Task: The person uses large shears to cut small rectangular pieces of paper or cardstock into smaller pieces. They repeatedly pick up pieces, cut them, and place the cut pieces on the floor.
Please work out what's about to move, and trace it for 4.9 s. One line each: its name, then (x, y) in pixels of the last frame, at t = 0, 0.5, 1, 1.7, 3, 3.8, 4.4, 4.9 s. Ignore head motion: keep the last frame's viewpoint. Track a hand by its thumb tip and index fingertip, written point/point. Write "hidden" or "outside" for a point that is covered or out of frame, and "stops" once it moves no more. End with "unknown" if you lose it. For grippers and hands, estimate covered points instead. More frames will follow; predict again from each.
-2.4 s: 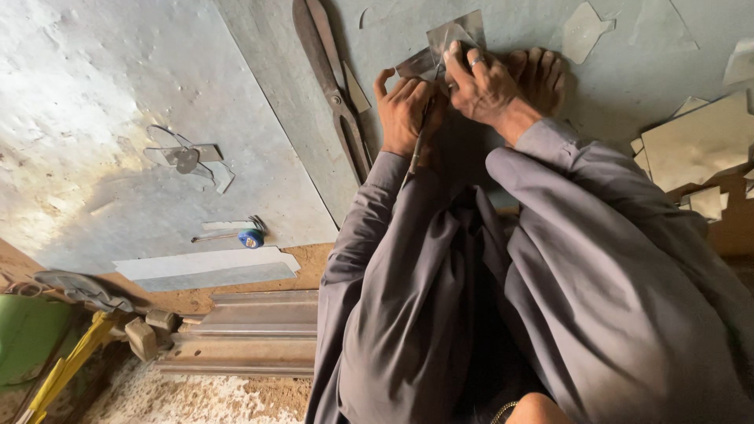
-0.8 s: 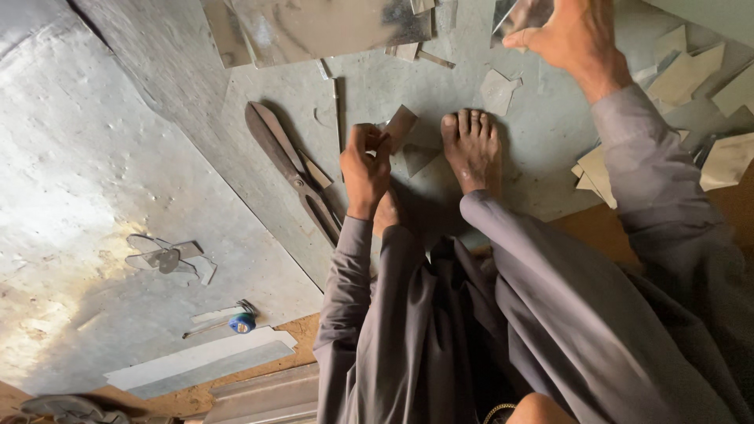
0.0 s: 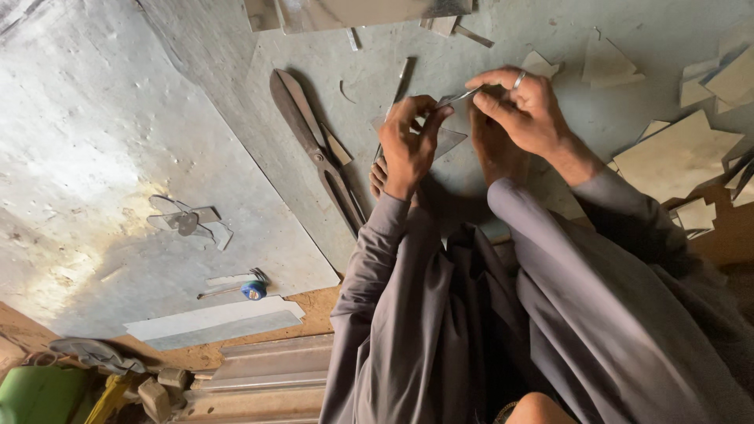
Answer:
left hand: (451, 109)/(434, 103) (436, 110)/(428, 102) (434, 125)/(430, 104) (428, 108)/(431, 85) (432, 126)/(424, 101) (430, 127)/(432, 122) (437, 100)/(427, 86) (432, 114)/(436, 107)
right hand: (480, 95)/(473, 85) (471, 95)/(472, 74) (485, 96)/(469, 80) (476, 85)/(469, 67) (477, 97)/(476, 96) (500, 82)/(493, 77) (490, 92)/(474, 79) (474, 95)/(472, 89)

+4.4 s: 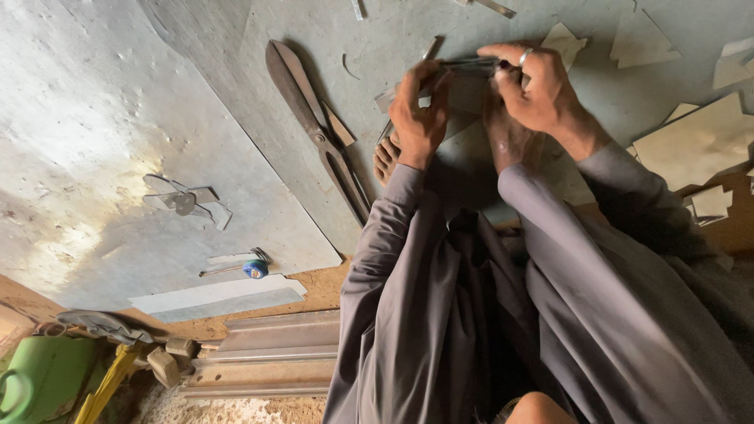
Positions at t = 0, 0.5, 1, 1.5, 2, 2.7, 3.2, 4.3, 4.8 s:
square sheet metal pieces: (467, 67) (466, 73) (459, 86) (448, 100) (449, 118) outside outside hidden hidden
left hand: (444, 79)/(433, 64) (438, 95)/(443, 88) (433, 88)/(433, 69) (421, 93)/(424, 81) (434, 127)/(426, 119) (427, 134)/(424, 130) (431, 129)/(427, 127) (399, 114)/(391, 106) (404, 137)/(397, 132)
right hand: (502, 70)/(485, 56) (484, 73)/(482, 67) (479, 69)/(483, 47) (472, 77)/(473, 66) (474, 116)/(473, 105) outside outside (521, 94)/(531, 77) (447, 121)/(464, 109)

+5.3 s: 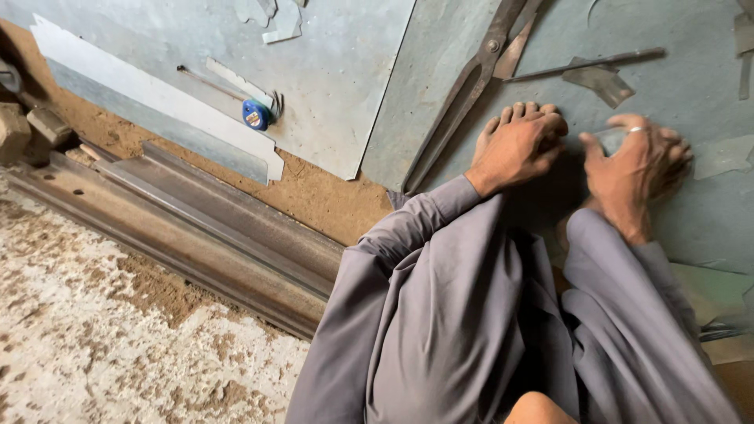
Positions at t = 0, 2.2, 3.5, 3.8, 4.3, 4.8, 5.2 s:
thin metal scribing rod: (583, 65) (593, 107) hidden hidden hidden (557, 104) (563, 105)
long rectangular metal sheet: hidden outside (590, 92) (586, 86) (595, 85) outside outside
small pale petal-shaped template: (723, 157) (723, 157) (723, 157) (723, 157) (723, 157) (723, 157) outside
left hand: (563, 152)/(564, 131) (562, 119)/(551, 110) (573, 144)/(549, 124) (570, 139)/(542, 131) (576, 133)/(553, 130) (564, 134)/(540, 129) (556, 126)/(540, 133)
right hand: (583, 144)/(612, 133) outside (617, 167)/(626, 165) (616, 161)/(618, 160) (620, 171)/(618, 156) outside (695, 155)/outside

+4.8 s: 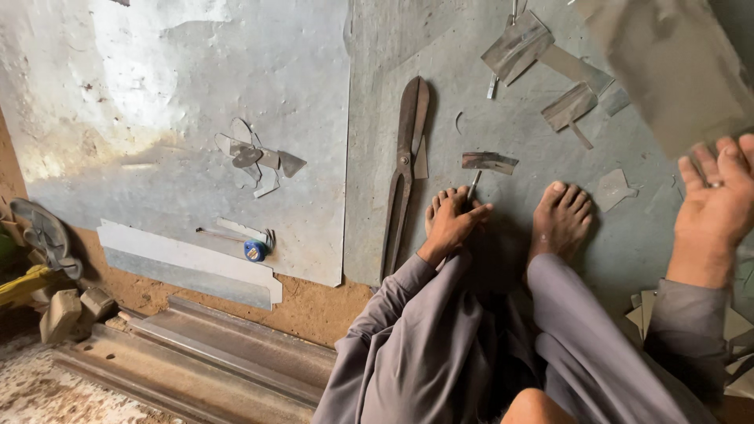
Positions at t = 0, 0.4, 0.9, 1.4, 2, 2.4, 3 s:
long rectangular metal sheet: (672, 71) (678, 55) stops
small pale petal-shaped template: (614, 188) (614, 186) (611, 194) (545, 201) stops
right hand: (716, 154)/(728, 147) (598, 204)/(629, 185) (615, 193)/(621, 189) (553, 198)/(554, 189) (556, 192)/(555, 194) stops

